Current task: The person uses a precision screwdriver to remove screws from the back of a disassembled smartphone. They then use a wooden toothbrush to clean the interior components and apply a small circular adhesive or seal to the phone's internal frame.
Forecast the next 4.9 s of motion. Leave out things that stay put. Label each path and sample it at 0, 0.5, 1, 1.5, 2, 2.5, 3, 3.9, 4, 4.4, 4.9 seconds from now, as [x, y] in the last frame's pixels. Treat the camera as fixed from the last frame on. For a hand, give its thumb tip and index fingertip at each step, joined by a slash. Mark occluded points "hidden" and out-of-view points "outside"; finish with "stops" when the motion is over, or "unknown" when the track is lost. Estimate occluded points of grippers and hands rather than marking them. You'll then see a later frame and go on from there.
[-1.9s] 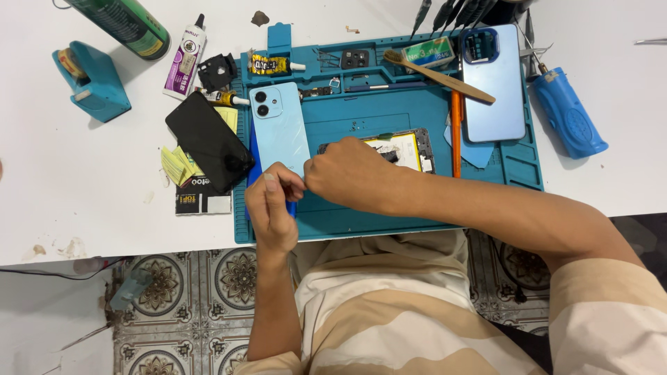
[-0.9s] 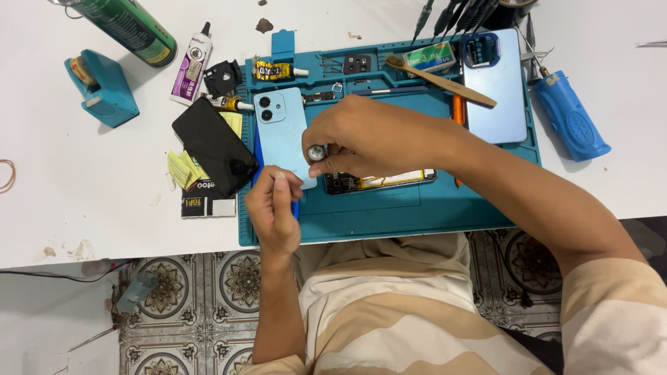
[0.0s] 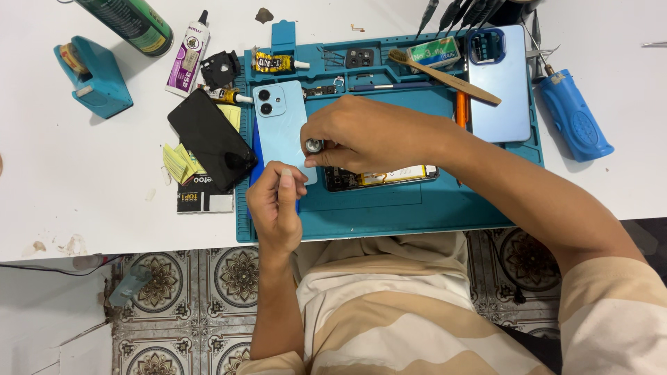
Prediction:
precision screwdriver with silver cap: [314, 146] [310, 150] [316, 156] [322, 161] [319, 158] [324, 153] [334, 65] [316, 173] [315, 173] [314, 167] [323, 152]
left hand: [286, 172]/[302, 183] [286, 174]/[302, 184] [292, 182]/[301, 150] [296, 172]/[313, 171] [284, 174]/[303, 168] [273, 174]/[298, 194] [290, 172]/[312, 182] [268, 174]/[304, 183] [267, 174]/[305, 182] [266, 175]/[303, 183] [271, 178]/[306, 183]
right hand: [311, 169]/[321, 157] [311, 173]/[316, 154] [305, 163]/[327, 144] [310, 174]/[356, 159] [303, 170]/[356, 160] [306, 163]/[358, 157] [313, 87]/[320, 97] [340, 179]/[345, 167] [338, 179]/[343, 168] [336, 184]/[341, 170] [342, 167]/[350, 154]

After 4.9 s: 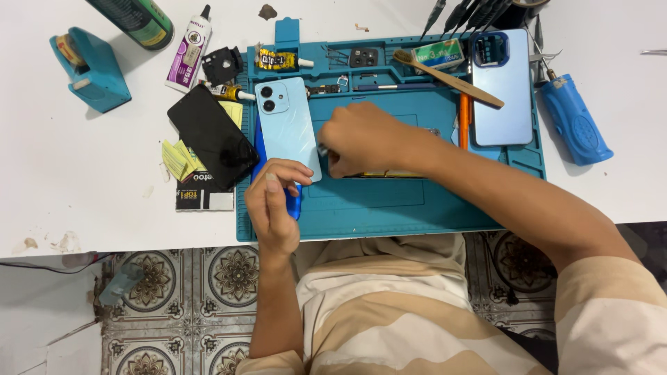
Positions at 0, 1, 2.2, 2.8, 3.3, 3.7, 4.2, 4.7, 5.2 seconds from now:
precision screwdriver with silver cap: [323, 151] [350, 113] [413, 167] [377, 187] [360, 188] [351, 180] [350, 182] hidden hidden
left hand: [271, 177]/[306, 183] [276, 175]/[309, 184] [363, 92]/[346, 91] [358, 93]/[345, 89] [354, 93]/[341, 90] [351, 90]/[337, 88] [349, 90]/[335, 90] [345, 85]/[328, 90] [342, 77]/[324, 87]
right hand: [342, 167]/[350, 154] [357, 141]/[360, 128] [402, 164]/[435, 142] [368, 191]/[388, 180] [345, 191]/[353, 180] [341, 200]/[341, 179] [344, 208]/[345, 186] [338, 225]/[337, 200] [346, 218]/[341, 196]

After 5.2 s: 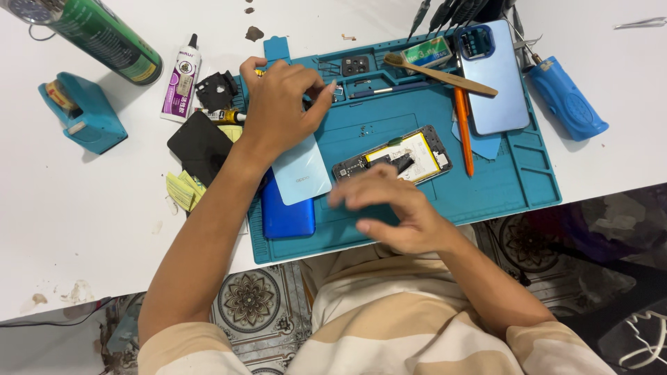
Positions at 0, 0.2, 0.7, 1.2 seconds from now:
right hand: [357, 224]/[350, 203] [362, 217]/[355, 194] [361, 221]/[354, 197] [363, 197]/[365, 170]

